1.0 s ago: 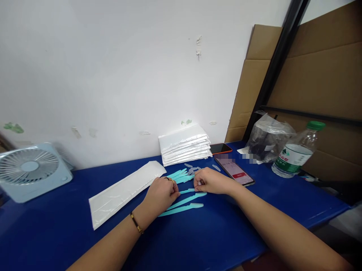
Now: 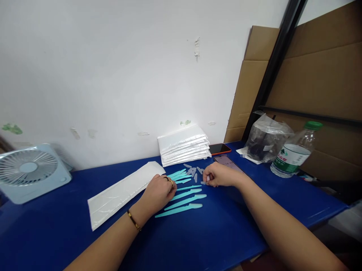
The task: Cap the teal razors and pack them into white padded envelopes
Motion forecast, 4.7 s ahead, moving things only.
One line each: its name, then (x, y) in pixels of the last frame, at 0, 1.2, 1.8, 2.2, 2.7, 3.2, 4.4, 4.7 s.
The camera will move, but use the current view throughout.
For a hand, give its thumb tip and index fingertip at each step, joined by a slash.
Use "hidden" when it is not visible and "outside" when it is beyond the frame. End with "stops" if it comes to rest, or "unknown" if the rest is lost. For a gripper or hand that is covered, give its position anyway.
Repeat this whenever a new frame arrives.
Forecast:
bunch of teal razors: (182, 192) (183, 193) (185, 194) (185, 194) (189, 195) (189, 196) (191, 201) (191, 201)
left hand: (175, 187)/(172, 194) (182, 193)/(185, 188) (186, 198)/(188, 187) (186, 198)/(184, 184) (195, 211)/(194, 191) (193, 213)/(192, 191) (190, 209)/(195, 192) (189, 211)/(196, 191)
right hand: (210, 184)/(206, 184) (195, 181)/(194, 181) (209, 170)/(204, 171) (208, 177)/(206, 176) (202, 184)/(198, 184) (205, 185)/(204, 183) (198, 185)/(198, 183) (199, 184)/(197, 184)

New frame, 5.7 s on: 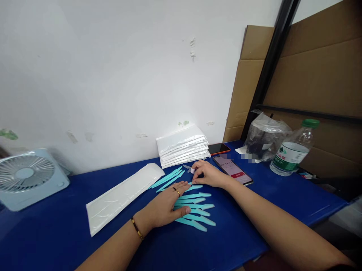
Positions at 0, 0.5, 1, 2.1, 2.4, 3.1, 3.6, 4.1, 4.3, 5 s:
clear razor cap: hidden hidden hidden hidden hidden hidden hidden (215, 168) (215, 168) (188, 175)
left hand: (189, 208)/(191, 185) (186, 200)/(186, 181) (188, 205)/(188, 183) (189, 205)/(189, 181) (182, 193)/(181, 174) (183, 197)/(184, 178) (184, 201)/(186, 180) (181, 195)/(181, 174) (180, 191)/(178, 172) (187, 200)/(186, 175)
right hand: (194, 180)/(194, 179) (199, 172)/(198, 173) (196, 176)/(195, 176) (194, 176)/(192, 177) (197, 168)/(186, 166) (197, 171)/(194, 173) (198, 172)/(194, 172) (210, 158)/(203, 157) (218, 164)/(214, 163) (191, 173)/(187, 175)

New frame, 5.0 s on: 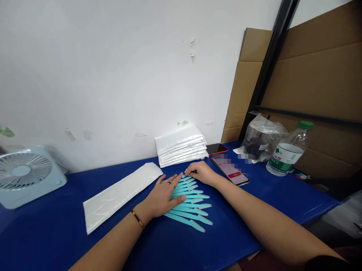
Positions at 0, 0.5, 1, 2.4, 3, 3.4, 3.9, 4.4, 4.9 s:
white padded envelope: (122, 196) (122, 196) (122, 196) (122, 196) (123, 195) (128, 186) (163, 196) (159, 190) (153, 198)
bunch of teal razors: (187, 203) (186, 197) (189, 193) (184, 194) (178, 176) (192, 165) (196, 171) (192, 181) (189, 182)
left hand: (185, 199)/(184, 174) (184, 206)/(182, 188) (186, 200)/(184, 193) (179, 195)/(176, 194) (152, 193)/(145, 168) (128, 180)/(135, 174) (168, 214)/(167, 177) (163, 197)/(167, 181) (177, 201)/(173, 190)
right hand: (189, 173)/(185, 175) (196, 214)/(185, 183) (192, 196)/(186, 180) (186, 207)/(185, 200) (183, 183)/(186, 182) (194, 174)/(196, 174) (203, 175)/(204, 174) (202, 178)/(199, 178) (190, 189)/(171, 173)

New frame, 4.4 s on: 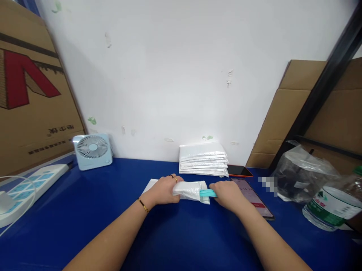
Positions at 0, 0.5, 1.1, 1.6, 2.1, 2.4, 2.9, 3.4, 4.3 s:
white padded envelope: (176, 190) (170, 196) (172, 191) (186, 197) (173, 230) (173, 224) (171, 218) (168, 189) (151, 164)
bunch of teal razors: (207, 193) (204, 192) (199, 190) (191, 195) hidden hidden hidden hidden hidden
left hand: (178, 198)/(184, 185) (190, 206)/(188, 195) (190, 202)/(191, 187) (185, 217)/(197, 190) (168, 254)/(185, 238) outside (167, 244)/(162, 259) (168, 224)/(170, 221) (164, 166)/(163, 166)
right hand: (218, 194)/(215, 192) (204, 199)/(189, 179) (197, 175)/(193, 161) (212, 200)/(202, 194) (215, 267)/(205, 265) (202, 253)/(201, 256) (181, 260)/(173, 249) (192, 190)/(188, 192) (228, 151)/(230, 149)

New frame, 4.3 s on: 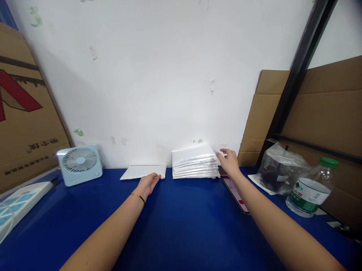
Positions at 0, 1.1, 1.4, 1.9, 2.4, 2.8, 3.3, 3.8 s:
white padded envelope: (194, 154) (180, 198) (171, 190) (179, 177) (179, 166) (167, 171) (141, 168) hidden
bunch of teal razors: hidden hidden hidden hidden (203, 194) (199, 188) (190, 199) (188, 200)
left hand: (157, 173)/(156, 173) (179, 213)/(185, 190) (167, 195)/(176, 183) (181, 183)/(189, 175) (185, 173)/(190, 167) (171, 179)/(178, 171) (144, 180)/(157, 171) unknown
right hand: (217, 154)/(219, 151) (210, 200)/(204, 205) (206, 191)/(200, 190) (208, 178)/(201, 178) (204, 178)/(199, 184) (203, 177)/(204, 187) (199, 182)/(201, 189) (195, 187)/(194, 189)

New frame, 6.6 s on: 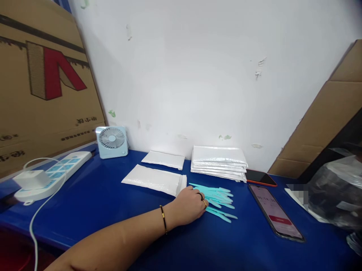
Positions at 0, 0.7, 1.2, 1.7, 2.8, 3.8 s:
bunch of teal razors: (213, 199) (214, 197) (214, 202) (211, 211) stops
teal razor: hidden hidden hidden (212, 193) (206, 185) (206, 185)
left hand: (205, 210)/(202, 207) (202, 189)/(202, 193) (202, 196)/(200, 202) (198, 188)/(197, 193) (203, 198)/(199, 199) (195, 186)/(194, 185)

